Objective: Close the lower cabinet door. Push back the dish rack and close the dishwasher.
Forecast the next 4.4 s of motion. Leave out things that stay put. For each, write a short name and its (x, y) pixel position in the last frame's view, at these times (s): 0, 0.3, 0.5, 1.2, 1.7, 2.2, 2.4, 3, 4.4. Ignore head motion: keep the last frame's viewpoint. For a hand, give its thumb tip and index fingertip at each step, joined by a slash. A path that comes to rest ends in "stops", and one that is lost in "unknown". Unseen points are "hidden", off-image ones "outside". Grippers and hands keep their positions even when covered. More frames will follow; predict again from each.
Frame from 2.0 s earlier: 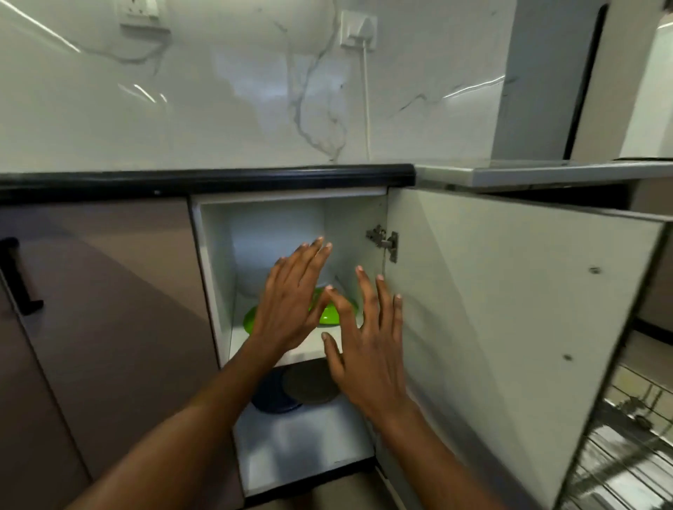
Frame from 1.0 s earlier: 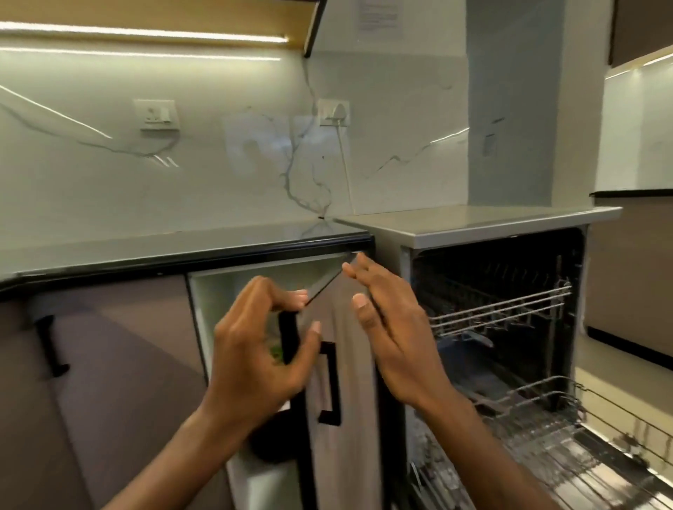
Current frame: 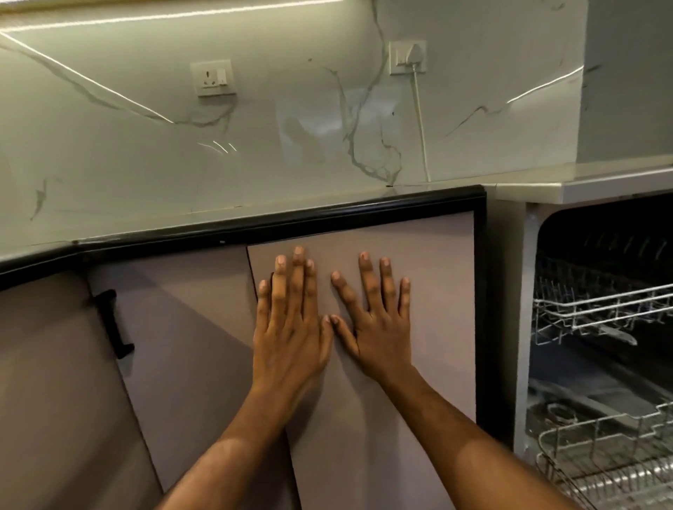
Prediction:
mauve cabinet door with black handle: (379, 368) (371, 363) (363, 368) (470, 401) stops
wire dish rack with grey inserts: (612, 465) (612, 465) (612, 465) (612, 465) outside outside (662, 458) (591, 406) (578, 416)
left hand: (325, 315)/(301, 266) (327, 299)/(304, 259) (338, 303)/(311, 261) outside outside outside outside (625, 475)/(613, 449) outside
right hand: (334, 313)/(344, 271) (339, 313)/(344, 279) (342, 315)/(344, 280) outside outside outside outside outside outside

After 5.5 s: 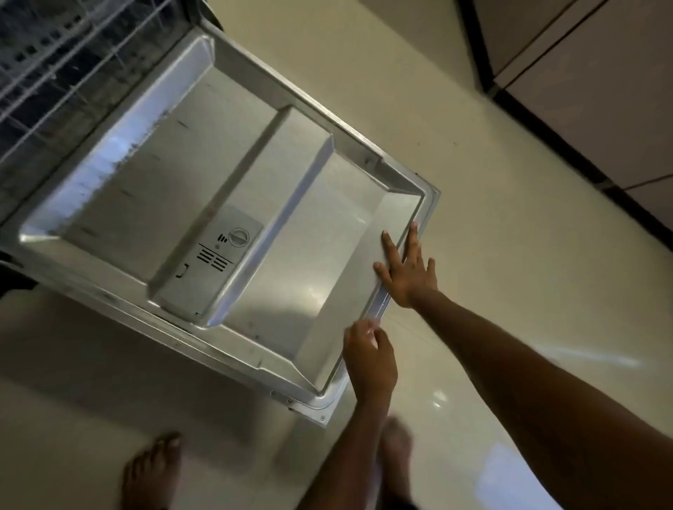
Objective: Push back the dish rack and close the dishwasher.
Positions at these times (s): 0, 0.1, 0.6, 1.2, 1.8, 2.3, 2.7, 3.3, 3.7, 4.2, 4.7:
stainless steel dishwasher door: (247, 221) (242, 223) (262, 222) (292, 220) (234, 125) outside outside outside outside outside outside

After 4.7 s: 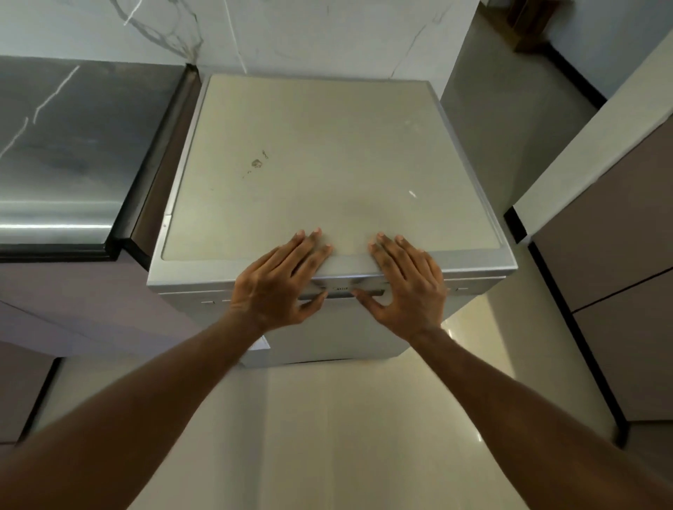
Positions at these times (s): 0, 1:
left hand: (324, 285)/(324, 241) (326, 238)/(309, 199)
right hand: (360, 284)/(377, 245) (354, 235)/(374, 198)

